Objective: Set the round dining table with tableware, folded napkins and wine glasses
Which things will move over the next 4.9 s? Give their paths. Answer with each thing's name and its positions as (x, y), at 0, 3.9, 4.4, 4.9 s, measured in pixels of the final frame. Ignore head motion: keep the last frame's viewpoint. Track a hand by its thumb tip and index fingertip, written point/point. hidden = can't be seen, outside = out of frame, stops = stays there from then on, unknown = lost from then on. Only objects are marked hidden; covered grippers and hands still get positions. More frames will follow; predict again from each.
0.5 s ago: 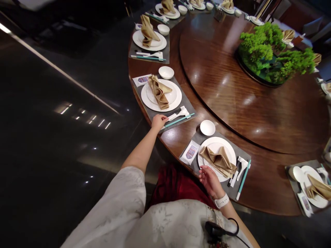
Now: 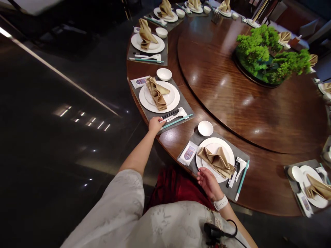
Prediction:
right hand: (201, 169)/(200, 170) outside unknown

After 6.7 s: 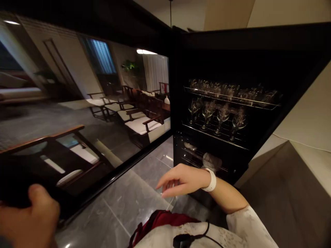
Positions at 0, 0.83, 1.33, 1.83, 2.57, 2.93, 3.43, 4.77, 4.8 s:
clear wine glass: (238, 124) (244, 129) (241, 127) (241, 127) (243, 130) (235, 144) (220, 170) (256, 235) (257, 236)
clear wine glass: (208, 114) (208, 114) (208, 114) (208, 114) (207, 117) (201, 119) (181, 133) (219, 187) (220, 188)
right hand: (161, 202)/(155, 192) (235, 138)/(237, 140) unknown

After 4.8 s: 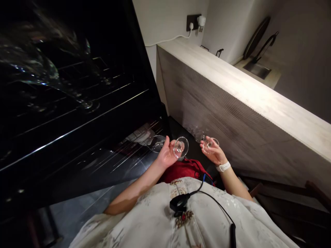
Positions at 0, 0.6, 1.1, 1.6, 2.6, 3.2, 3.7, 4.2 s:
clear wine glass: (205, 141) (189, 123) (182, 124) (171, 132) (180, 134) (209, 136) (211, 133) (201, 136)
clear wine glass: (167, 145) (178, 141) (173, 145) (166, 156) (168, 161) (194, 151) (191, 152) (188, 153)
clear wine glass: (54, 79) (54, 79) (54, 79) (37, 70) (148, 122) (187, 121) (182, 119) (174, 119)
clear wine glass: hidden hidden hidden hidden outside (72, 42) (48, 81) (141, 147)
left hand: (169, 137)/(173, 142) (179, 133)/(183, 133) (134, 126)/(135, 129) (81, 83)/(88, 95) unknown
right hand: (207, 149)/(205, 139) (200, 134)/(202, 120) (197, 129)/(199, 115) (187, 137)/(185, 119) (184, 145)/(178, 121) (219, 144)/(218, 127) (209, 145)/(207, 122) (201, 140)/(200, 120)

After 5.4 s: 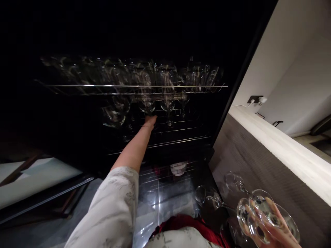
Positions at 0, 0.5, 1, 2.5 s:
clear wine glass: hidden (161, 115) (178, 117) hidden

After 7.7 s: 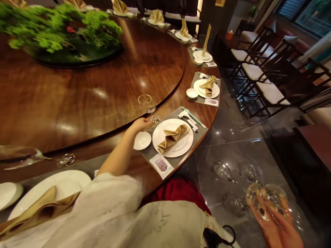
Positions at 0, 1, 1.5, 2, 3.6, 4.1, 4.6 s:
clear wine glass: (261, 186) (273, 102) (271, 86) (270, 72) (229, 25) (224, 13) (216, 9)
clear wine glass: (241, 205) (258, 96) (259, 80) (260, 67) (227, 22) (226, 14) (186, 17)
clear wine glass: (230, 178) (262, 86) (259, 73) (257, 62) (182, 52) stops
clear wine glass: (259, 203) (180, 69) (183, 72) (185, 74) (185, 74) (185, 74) hidden
left hand: (158, 121)/(153, 124) (192, 76)/(192, 80) unknown
right hand: (271, 205)/(278, 194) (269, 101)/(272, 98) unknown

